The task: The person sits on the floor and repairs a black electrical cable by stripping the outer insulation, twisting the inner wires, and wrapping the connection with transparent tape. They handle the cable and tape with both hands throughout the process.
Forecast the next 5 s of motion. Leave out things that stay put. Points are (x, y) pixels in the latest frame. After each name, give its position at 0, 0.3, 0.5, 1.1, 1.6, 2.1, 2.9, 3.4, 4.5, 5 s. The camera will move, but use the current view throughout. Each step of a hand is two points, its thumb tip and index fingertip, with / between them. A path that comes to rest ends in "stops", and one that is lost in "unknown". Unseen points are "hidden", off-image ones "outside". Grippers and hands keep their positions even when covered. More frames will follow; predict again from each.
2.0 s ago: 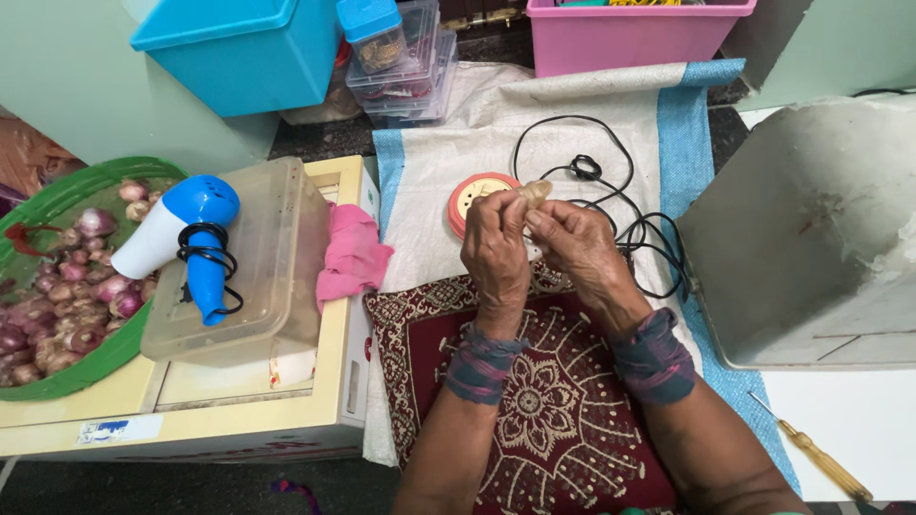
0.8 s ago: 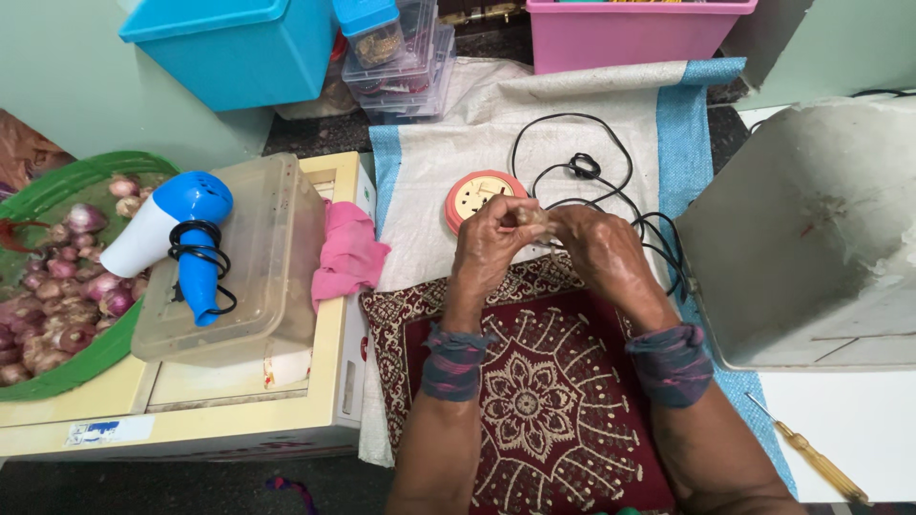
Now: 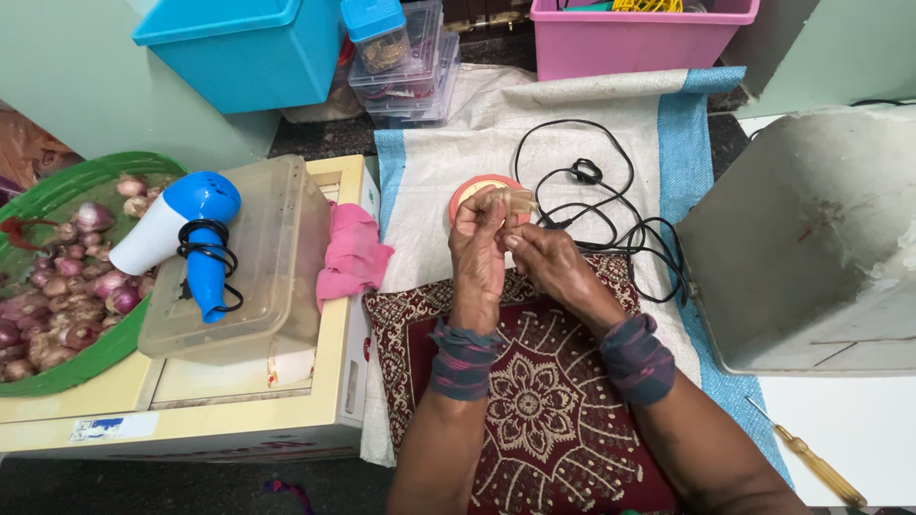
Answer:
small flattened roll of transparent tape: (512, 202) (529, 223) (540, 232) (553, 222) (513, 202) (519, 206) (536, 232) (530, 212) (527, 226) (535, 241)
left hand: (497, 200)/(494, 189) (514, 214)/(516, 205) (531, 226)/(530, 212) (556, 221)/(549, 206) (505, 194)/(495, 190) (504, 203)/(507, 195) (539, 230)/(535, 215) (534, 206)/(516, 193) (513, 217)/(521, 203) (539, 238)/(545, 216)
right hand: (513, 241)/(508, 252) (530, 235)/(518, 232) (559, 230)/(541, 235) (586, 208)/(580, 211) (538, 217)/(542, 226) (527, 232)/(522, 241) (568, 226)/(575, 226) (562, 221)/(560, 234) (531, 243)/(537, 248) (559, 239)/(554, 239)

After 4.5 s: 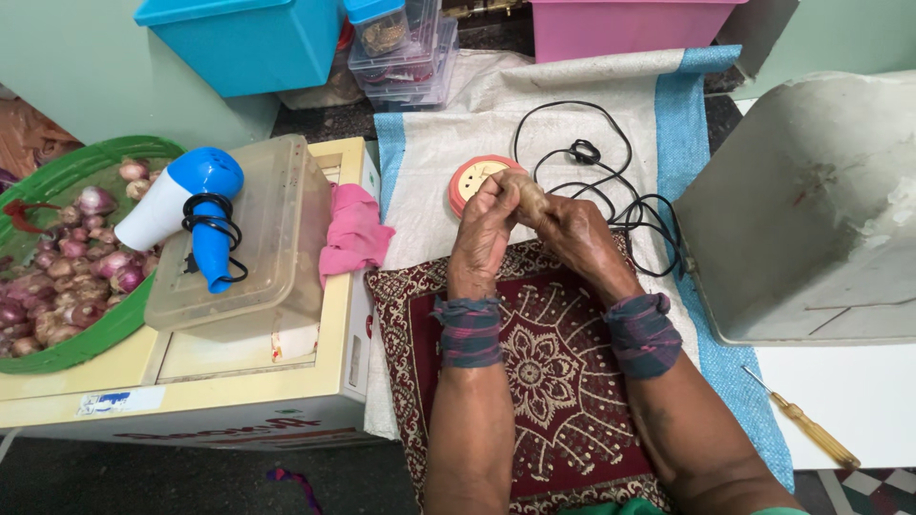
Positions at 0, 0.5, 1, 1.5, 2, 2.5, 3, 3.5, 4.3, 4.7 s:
small flattened roll of transparent tape: (527, 197) (535, 213) (532, 199) (553, 179) (537, 178) (535, 181) (544, 177) (546, 187) (549, 205) (550, 197)
left hand: (513, 187)/(521, 174) (539, 208)/(545, 188) (536, 196)/(522, 158) (558, 190)/(545, 154) (536, 189)/(537, 165) (527, 187)/(537, 164) (546, 195)/(536, 161) (554, 210)/(552, 172) (529, 194)/(551, 167) (538, 198)/(552, 164)
right hand: (531, 215)/(537, 221) (559, 210)/(554, 211) (557, 205)/(546, 201) (567, 194)/(560, 192) (552, 211)/(546, 193) (582, 186)/(575, 175) (575, 186)/(570, 185) (554, 203)/(559, 197) (571, 199)/(567, 198) (569, 195)/(567, 189)

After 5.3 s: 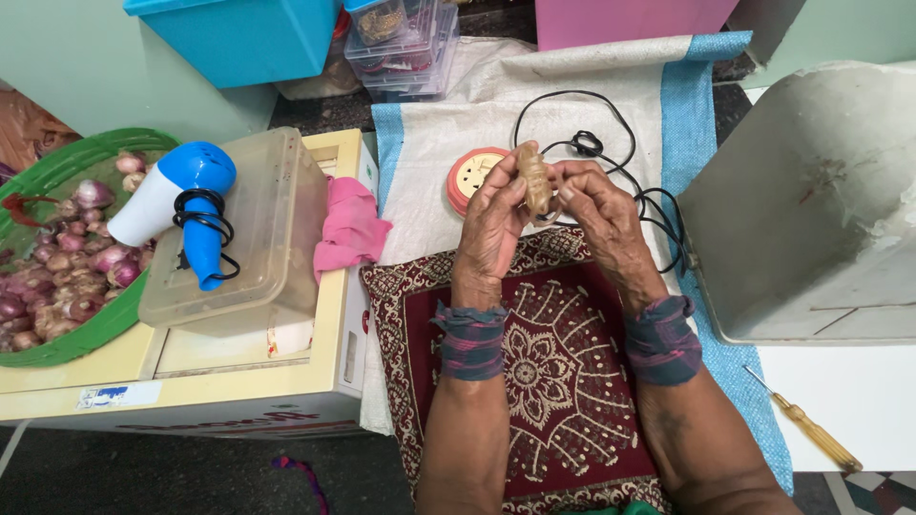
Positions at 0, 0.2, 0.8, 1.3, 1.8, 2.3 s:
small flattened roll of transparent tape: (532, 177) (532, 178) (527, 179) (534, 180) (557, 198) (540, 174)
left hand: (521, 181)/(531, 147) (522, 180)/(529, 146) (520, 182)/(521, 147) (532, 184)/(524, 148) (553, 207)/(554, 168) (538, 184)/(520, 166)
right hand: (567, 188)/(554, 196) (569, 186)/(561, 186) (621, 158)/(623, 143) (562, 196)/(551, 206) (576, 193)/(575, 196) (554, 194)/(546, 196)

